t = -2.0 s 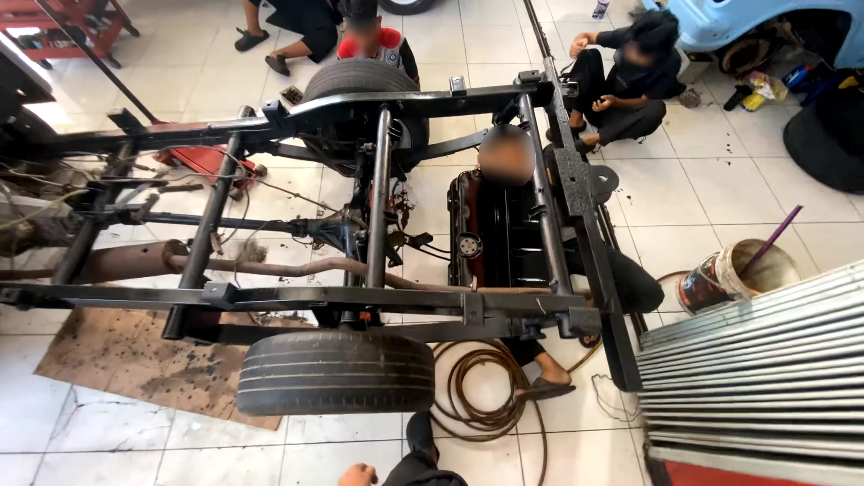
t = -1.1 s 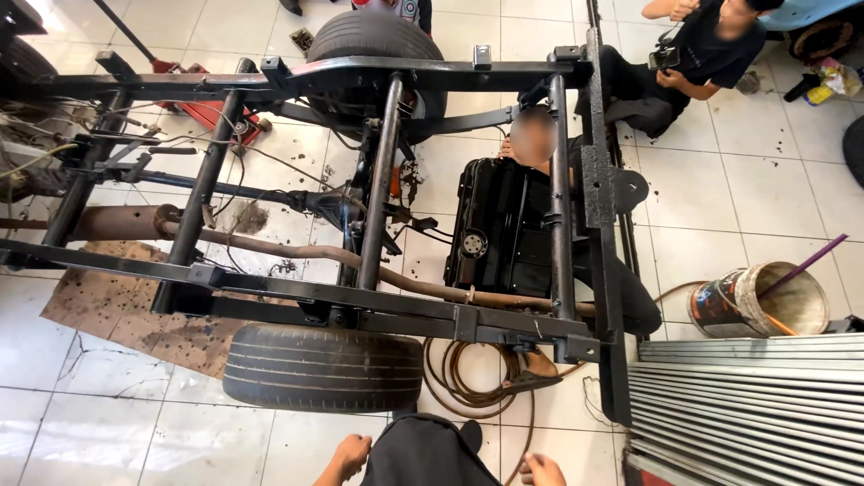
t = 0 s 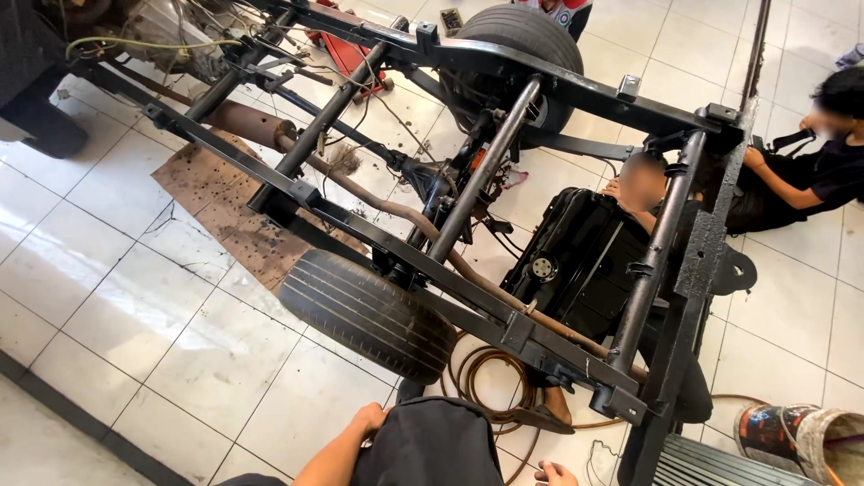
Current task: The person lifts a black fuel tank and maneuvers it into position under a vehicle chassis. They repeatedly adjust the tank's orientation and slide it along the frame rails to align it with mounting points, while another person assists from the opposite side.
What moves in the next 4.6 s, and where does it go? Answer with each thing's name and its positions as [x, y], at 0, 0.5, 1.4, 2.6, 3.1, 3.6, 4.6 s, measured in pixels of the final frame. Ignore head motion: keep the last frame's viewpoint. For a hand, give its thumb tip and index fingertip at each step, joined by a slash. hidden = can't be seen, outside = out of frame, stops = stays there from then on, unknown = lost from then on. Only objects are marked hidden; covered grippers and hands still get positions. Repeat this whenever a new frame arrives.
silver air impact wrench with hose: hidden hidden [489, 409] outside outside hidden hidden
left hand: [397, 405]/[381, 416] [405, 401]/[390, 401] [473, 405]/[469, 392] unknown
right hand: [543, 456]/[536, 460] [532, 455]/[530, 457] [502, 398]/[493, 409] outside [452, 483]/outside [532, 420]/[527, 425] [583, 292]/[584, 302]

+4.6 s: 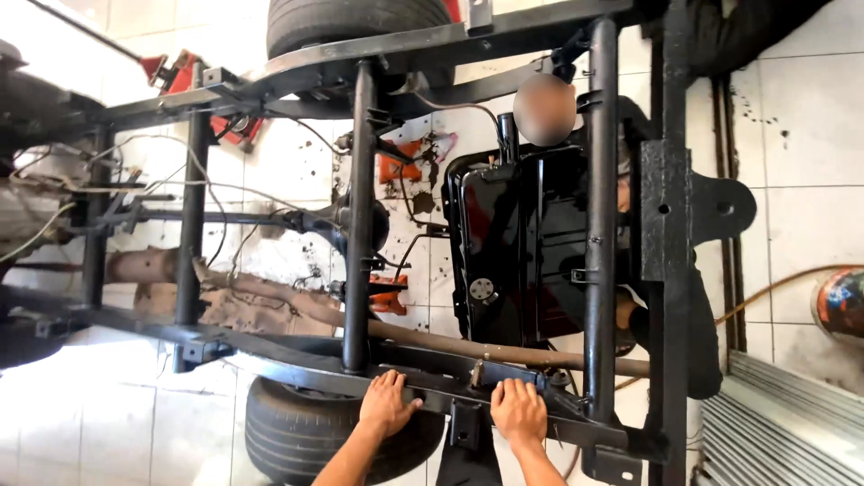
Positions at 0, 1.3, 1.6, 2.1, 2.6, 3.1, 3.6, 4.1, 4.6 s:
black fuel tank: [524, 246] [524, 246] [481, 230] [493, 223] [492, 218] [493, 219] [491, 221] [493, 227] [503, 219]
left hand: [420, 401]/[402, 376] [367, 283]/[374, 280] [379, 284]/[385, 292] [376, 287]/[384, 299] [390, 296]/[396, 299] [398, 297]/[402, 300] [401, 296]/[404, 300] [386, 189]/[389, 175] [436, 176]/[458, 134]
right hand: [500, 387]/[508, 396] [506, 358]/[515, 358] [507, 316]/[530, 324] [493, 304]/[523, 319] [488, 320]/[526, 333] [489, 312]/[522, 323] [484, 320]/[513, 328] [515, 318]/[512, 344] [531, 328]/[527, 356]

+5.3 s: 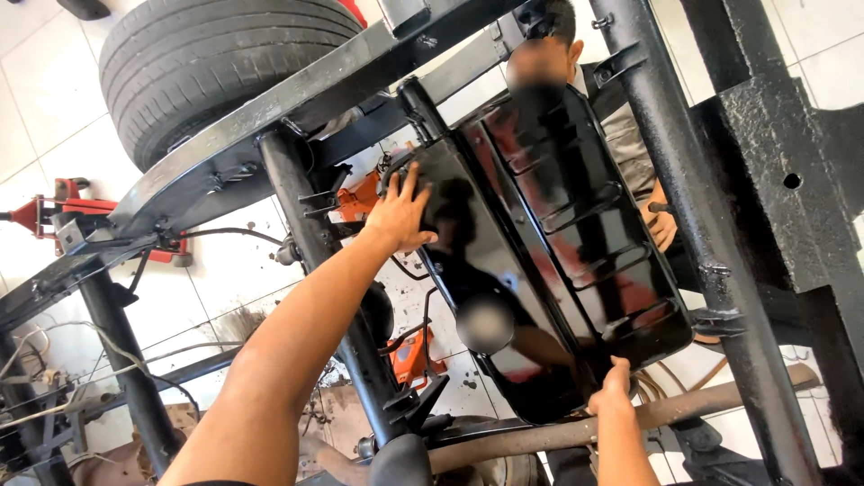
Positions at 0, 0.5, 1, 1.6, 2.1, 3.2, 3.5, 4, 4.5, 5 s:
black fuel tank: [537, 250] [528, 227] [531, 229] [542, 287] [541, 271] [549, 280] [554, 281] [545, 288] [548, 293] [561, 290]
left hand: [433, 242]/[431, 182] [444, 240]/[431, 196] [456, 337]/[457, 308] [464, 381]/[457, 357] [514, 393]/[503, 391] [527, 391]/[484, 391] [534, 403]/[483, 401] [535, 416]/[487, 405] [536, 434]/[494, 415] [537, 436]/[494, 415]
right hand: [611, 353]/[593, 358] [596, 345]/[599, 355] [563, 375]/[576, 377] [542, 397]/[557, 378] [623, 379]/[668, 372] [678, 372]/[730, 357] [684, 381]/[738, 367] [682, 388]/[742, 383] [690, 395]/[741, 393] [695, 410]/[741, 400]

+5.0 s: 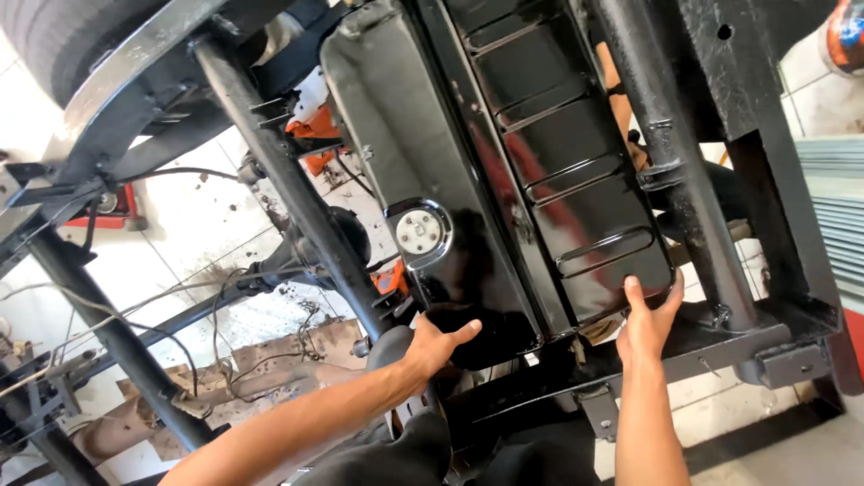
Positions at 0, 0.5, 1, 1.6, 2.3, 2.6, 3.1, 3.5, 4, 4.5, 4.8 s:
black fuel tank: [493, 182] [492, 173] [492, 188] [487, 177] [482, 179] [473, 176] [486, 167] [490, 162] [488, 163] [488, 159] [489, 155]
left hand: [474, 324]/[438, 315] [475, 310]/[440, 305] [468, 318]/[443, 301] [460, 328]/[433, 303] [447, 342]/[408, 322] [398, 228]/[370, 238] [348, 87]/[316, 63] [344, 55]/[305, 26] [343, 35]/[305, 25] [344, 37]/[303, 24] [335, 34]/[303, 17]
right hand: [628, 282]/[673, 268] [623, 281]/[622, 284] [611, 291]/[587, 293] [608, 295]/[584, 295] [607, 294]/[583, 298] [589, 299]/[571, 299] [601, 299]/[591, 300] [611, 300]/[601, 301] [607, 303]/[603, 300] [612, 307]/[601, 312] [598, 308]/[590, 310]

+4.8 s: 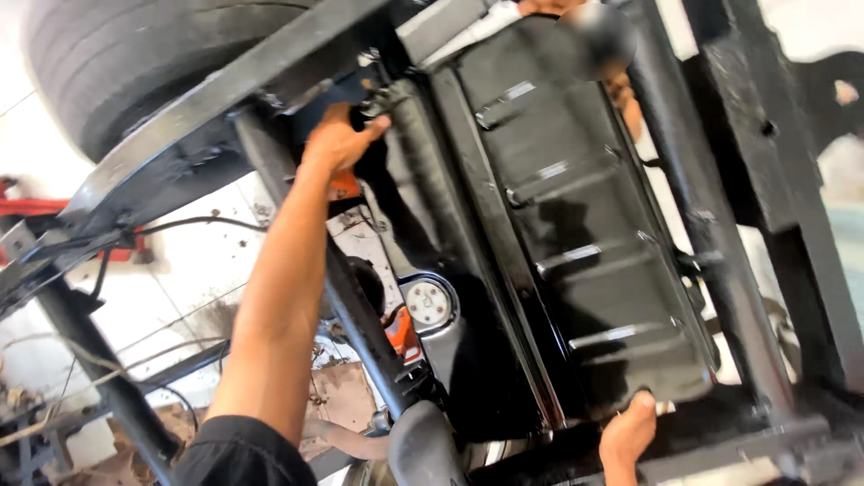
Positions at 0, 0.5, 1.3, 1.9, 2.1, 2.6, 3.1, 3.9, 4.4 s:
black fuel tank: [533, 236] [500, 260] [519, 272] [526, 273] [523, 274] [516, 271] [507, 265] [506, 257] [511, 254]
left hand: [385, 122]/[351, 100] [363, 128]/[327, 104] [381, 127]/[335, 108] [378, 128]/[338, 115] [379, 126]/[336, 118] [364, 116]/[322, 109] [372, 121]/[331, 110] [370, 116]/[339, 114] [377, 112]/[337, 103]
right hand: [644, 390]/[632, 387] [633, 386]/[626, 370] [660, 396]/[636, 409] [661, 395]/[648, 442] [659, 401]/[638, 428] [626, 409]/[620, 404] [617, 395]/[608, 390] [607, 383]/[596, 402] [619, 375]/[605, 395]

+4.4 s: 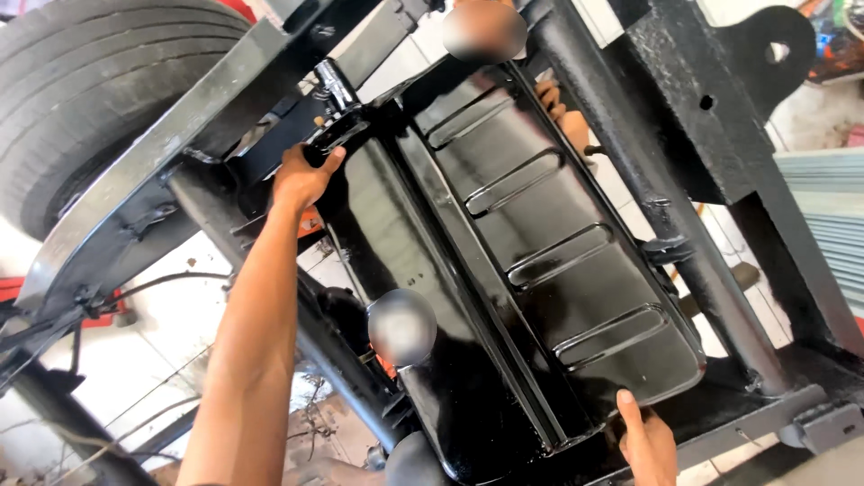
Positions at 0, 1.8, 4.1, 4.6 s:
black fuel tank: [497, 277] [518, 294] [498, 260] [491, 263]
left hand: [343, 152]/[304, 147] outside [307, 133]/[262, 112] [282, 125]/[278, 132]
right hand: [627, 390]/[616, 412] [604, 373]/[581, 373] unknown

